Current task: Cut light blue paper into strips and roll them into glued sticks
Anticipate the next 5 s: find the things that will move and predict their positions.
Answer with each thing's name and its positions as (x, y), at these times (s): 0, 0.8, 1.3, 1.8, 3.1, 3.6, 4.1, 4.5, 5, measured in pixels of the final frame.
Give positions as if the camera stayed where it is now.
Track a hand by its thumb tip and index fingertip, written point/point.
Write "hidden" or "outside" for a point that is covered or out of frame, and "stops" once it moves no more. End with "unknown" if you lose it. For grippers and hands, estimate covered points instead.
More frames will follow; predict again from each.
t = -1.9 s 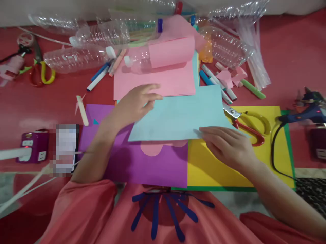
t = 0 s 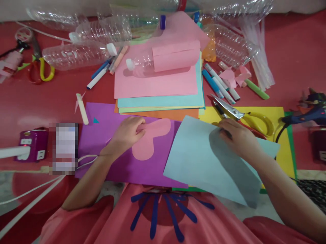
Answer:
light blue paper sheet: (215, 159) (196, 146) (196, 146) (197, 150) stops
pink rounded paper cutout: (157, 127) (152, 110) (183, 101) (165, 103) stops
pink rounded paper cutout: (143, 145) (136, 132) stops
black pen: (220, 109) (220, 109) (220, 109) (220, 109) (220, 109) (218, 104) (219, 104) (226, 96) (285, 73)
left hand: (143, 130)/(143, 130) (147, 121)/(143, 127) (171, 154)/(177, 136) (169, 148)/(174, 135) (172, 148)/(176, 128) (171, 147)/(175, 128) (171, 147)/(175, 128) (173, 142)/(174, 123) (173, 140)/(174, 124)
right hand: (220, 131)/(216, 134) (188, 115)/(183, 115) (187, 106)/(191, 110) (165, 107)/(177, 111) (168, 108)/(174, 109) (220, 107)/(226, 109) (221, 111)/(225, 112) (221, 102)/(224, 100) (253, 76)/(248, 78)

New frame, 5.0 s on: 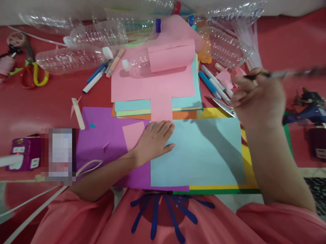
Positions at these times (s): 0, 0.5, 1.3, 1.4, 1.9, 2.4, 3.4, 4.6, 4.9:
pink rounded paper cutout: (161, 104) (161, 104) (161, 104) (161, 104) (161, 104) (161, 104) (161, 104) (148, 99) (149, 100)
black pen: (280, 75) (185, 134) (193, 130) (208, 125) (204, 121) (205, 122) (204, 122) (174, 91) (174, 91)
left hand: (172, 143)/(173, 126) (173, 143)/(171, 129) (173, 143)/(172, 127) (173, 143)/(173, 126) (173, 143)/(173, 126) (172, 143)/(173, 126) (172, 143)/(173, 126) (161, 127)/(162, 117) (170, 129)/(171, 126)
right hand: (248, 77)/(245, 79) (176, 128)/(167, 125) (179, 124)/(173, 121) (185, 116)/(181, 117) (179, 121)/(179, 121) (179, 121)/(179, 123) (179, 121)/(180, 123) (185, 122)/(187, 122) (192, 120)/(185, 123)

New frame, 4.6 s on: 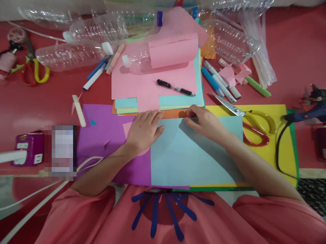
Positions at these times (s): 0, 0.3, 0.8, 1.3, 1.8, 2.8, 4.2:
light blue paper sheet: (197, 152) (200, 149) (199, 144) (195, 148) (195, 151) (198, 170) (187, 143)
left hand: (162, 125)/(162, 114) (171, 127)/(172, 124) (173, 120)/(165, 123) (175, 126)/(168, 129) (177, 134)/(169, 145) (163, 113)/(171, 132) (165, 117)/(159, 126)
right hand: (186, 120)/(188, 120) (193, 118)/(186, 121) (176, 139)/(178, 107) (174, 152)/(174, 119) (169, 150)/(170, 119) (192, 154)/(181, 143) (162, 108)/(165, 114)

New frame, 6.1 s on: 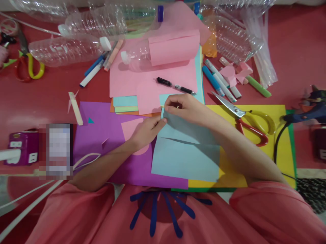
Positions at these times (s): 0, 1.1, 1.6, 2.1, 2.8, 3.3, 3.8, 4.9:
light blue paper sheet: (190, 144) (186, 142) (185, 143) (182, 131) (179, 124) (178, 103) (202, 117) (188, 107)
left hand: (167, 118)/(156, 128) (160, 113)/(147, 124) (164, 113)/(156, 125) (152, 103)/(146, 115) (148, 99)/(141, 114) (134, 92)/(144, 94) (165, 116)/(166, 106) (168, 122)/(164, 105)
right hand: (166, 109)/(169, 114) (173, 111)/(176, 115) (168, 114)/(171, 118) (192, 99)/(196, 103) (227, 84)/(231, 91) (209, 98)/(209, 97) (224, 86)/(215, 90) (164, 111)/(157, 111)

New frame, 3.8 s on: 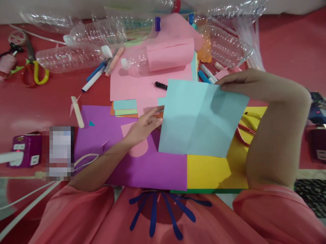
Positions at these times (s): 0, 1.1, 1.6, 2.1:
light blue paper sheet: (200, 119) (185, 109) (180, 115) (178, 102)
left hand: (163, 118)/(165, 109) (167, 124)/(163, 108) unknown
right hand: (219, 89)/(211, 93) (162, 114)/(156, 114) (155, 127)/(149, 107) (162, 119)/(149, 103)

